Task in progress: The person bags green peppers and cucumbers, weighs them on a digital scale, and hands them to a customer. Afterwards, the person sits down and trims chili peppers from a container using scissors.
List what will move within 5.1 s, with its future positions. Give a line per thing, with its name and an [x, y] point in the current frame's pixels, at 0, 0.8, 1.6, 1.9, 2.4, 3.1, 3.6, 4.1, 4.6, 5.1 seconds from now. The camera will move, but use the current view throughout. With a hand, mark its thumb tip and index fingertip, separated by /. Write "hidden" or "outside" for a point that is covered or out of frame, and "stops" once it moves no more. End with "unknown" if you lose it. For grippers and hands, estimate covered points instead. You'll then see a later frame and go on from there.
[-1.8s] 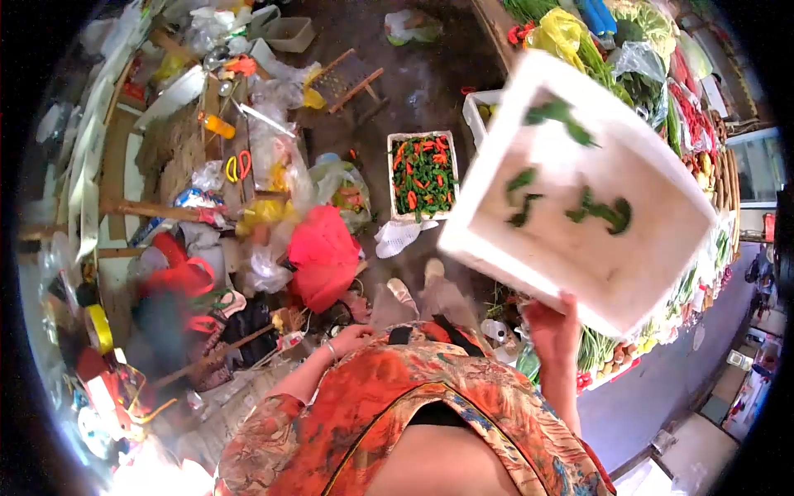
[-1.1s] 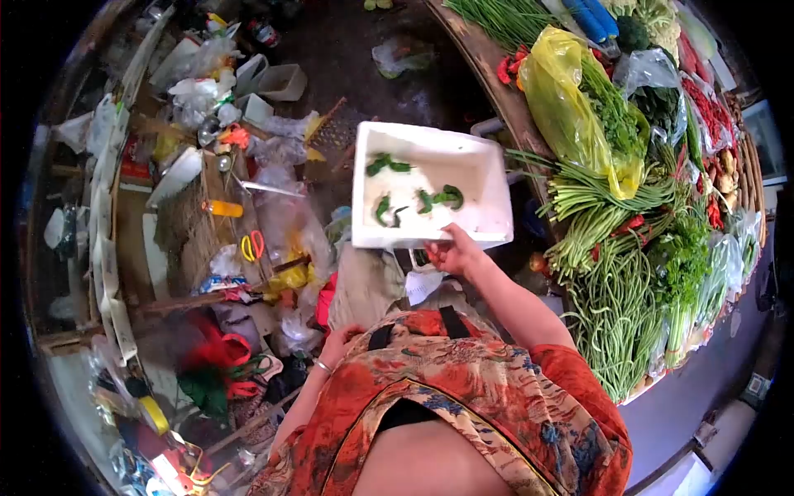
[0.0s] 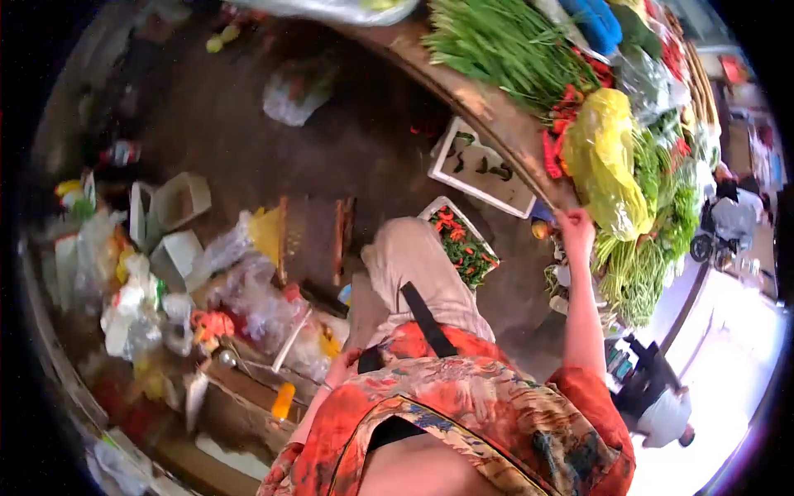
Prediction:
scissors with yellow and orange handles: [335, 403] [335, 403] [335, 403] [335, 403] [335, 403] [335, 403] [335, 403] [335, 403] [357, 401] [439, 339]
left hand: [362, 361]/[366, 356] [358, 191]/[360, 189] [349, 177]/[353, 173] [331, 198]/[345, 192] [378, 198]/[392, 196] [413, 195]/[424, 195] [401, 200]/[409, 200] [390, 206]/[397, 207] [392, 200]/[398, 199] [420, 248]/[426, 247]
right hand: [560, 213]/[568, 215] [563, 214]/[576, 216] [395, 267]/[395, 271] [366, 326]/[361, 317] [363, 315]/[355, 312] [410, 257]/[406, 258] [378, 361]/[384, 364] [336, 400]/[336, 411] [360, 405]/[365, 407] [445, 343]/[452, 334]

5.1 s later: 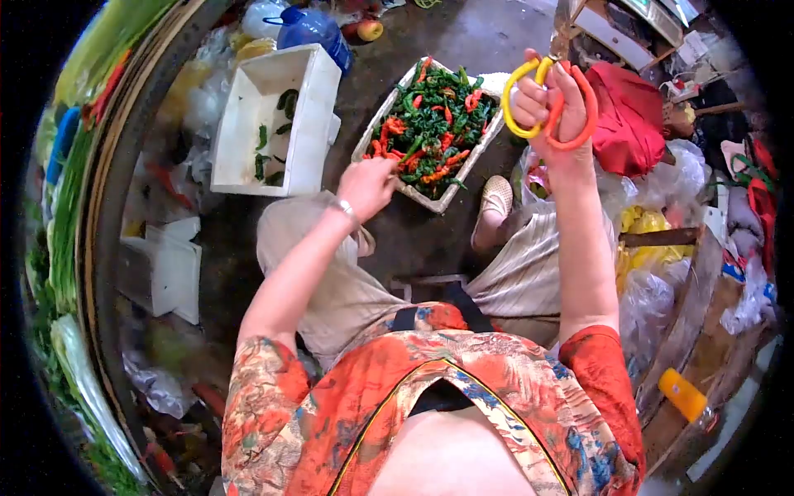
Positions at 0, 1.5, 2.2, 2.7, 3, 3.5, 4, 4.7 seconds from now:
scissors with yellow and orange handles: [555, 82] [567, 69] [566, 70] [539, 72] [473, 98] [480, 98] [529, 84] [515, 76]
handful of green chili peppers: hidden hidden [445, 120] [425, 97] [387, 51] [434, 64] [294, 71] hidden
left hand: [394, 179]/[392, 169] [485, 133]/[480, 125] [463, 127]/[453, 123] [427, 89]/[432, 86] [387, 43]/[395, 43] [442, 63]/[437, 56] [294, 66]/[295, 65] [372, 28]/[385, 7]
right hand: [559, 67]/[529, 55] [568, 66]/[553, 59] [564, 66]/[550, 60] [531, 63]/[521, 61] [452, 105]/[470, 79] [465, 96]/[468, 91] [536, 71]/[510, 75] [525, 51]/[497, 63]

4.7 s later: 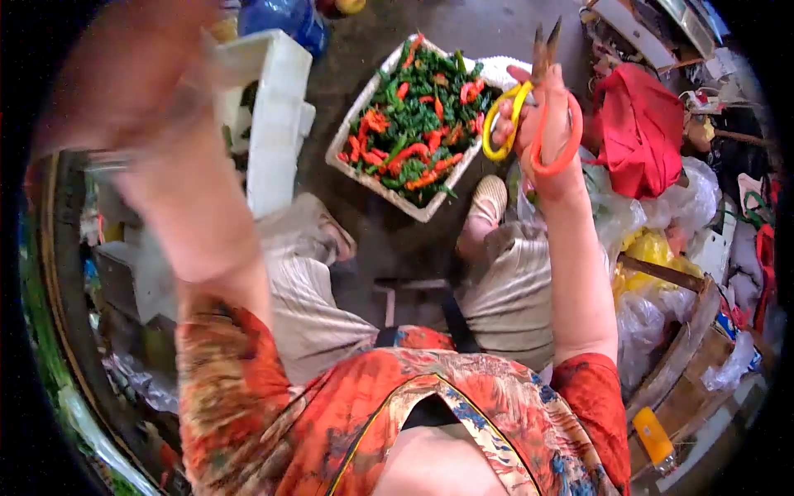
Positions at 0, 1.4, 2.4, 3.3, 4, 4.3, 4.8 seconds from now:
scissors with yellow and orange handles: [538, 102] [554, 99] [546, 104] [568, 101] [580, 113] [545, 90] [555, 83]
wrinkled orange-red chili pepper: hidden [377, 120] [377, 120] [377, 120] [440, 112] [475, 86] [510, 85]
white foam mesh sleeve: [502, 71] [502, 71] [502, 71] [502, 71] [502, 71] [502, 71] [526, 73]
left hand: [302, 60]/[331, 6] [406, 148]/[410, 142] [397, 161]/[391, 156] [384, 161]/[382, 159] [438, 107]/[435, 105] [479, 79]/[475, 78] [521, 75]/[517, 75]
right hand: [559, 68]/[512, 72] [552, 77]/[527, 80] [541, 78]/[526, 94] [563, 78]/[552, 92] [563, 100]/[575, 100] [528, 81]/[549, 86] [542, 84]/[548, 76]

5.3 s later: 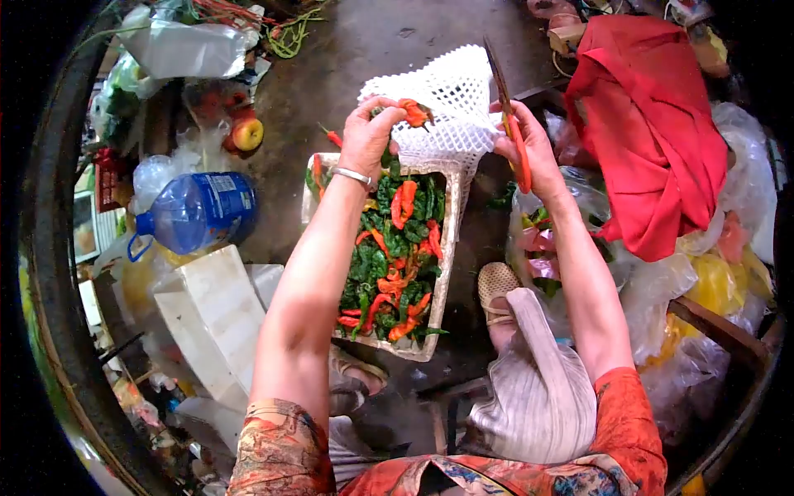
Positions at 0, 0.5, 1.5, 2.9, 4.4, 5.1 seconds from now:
scissors with yellow and orange handles: [509, 120] [503, 136] [503, 147] [512, 146] [476, 318] outside
white foam mesh sleeve: [440, 105] [450, 122] [448, 134] [449, 132] [446, 142] [446, 142]
handful of green chili peppers: hidden hidden hidden hidden [309, 376] [270, 478]
left hand: [401, 114]/[401, 111] [407, 131]/[393, 110] [385, 315]/[378, 319] [346, 174]/[343, 175] [310, 356]/[311, 340] [268, 478]/[265, 469]
right hand: [491, 143]/[492, 109] [487, 138]/[487, 125] [484, 151]/[489, 131] [492, 145]/[497, 128] [451, 353]/[453, 282] outside/[325, 488]

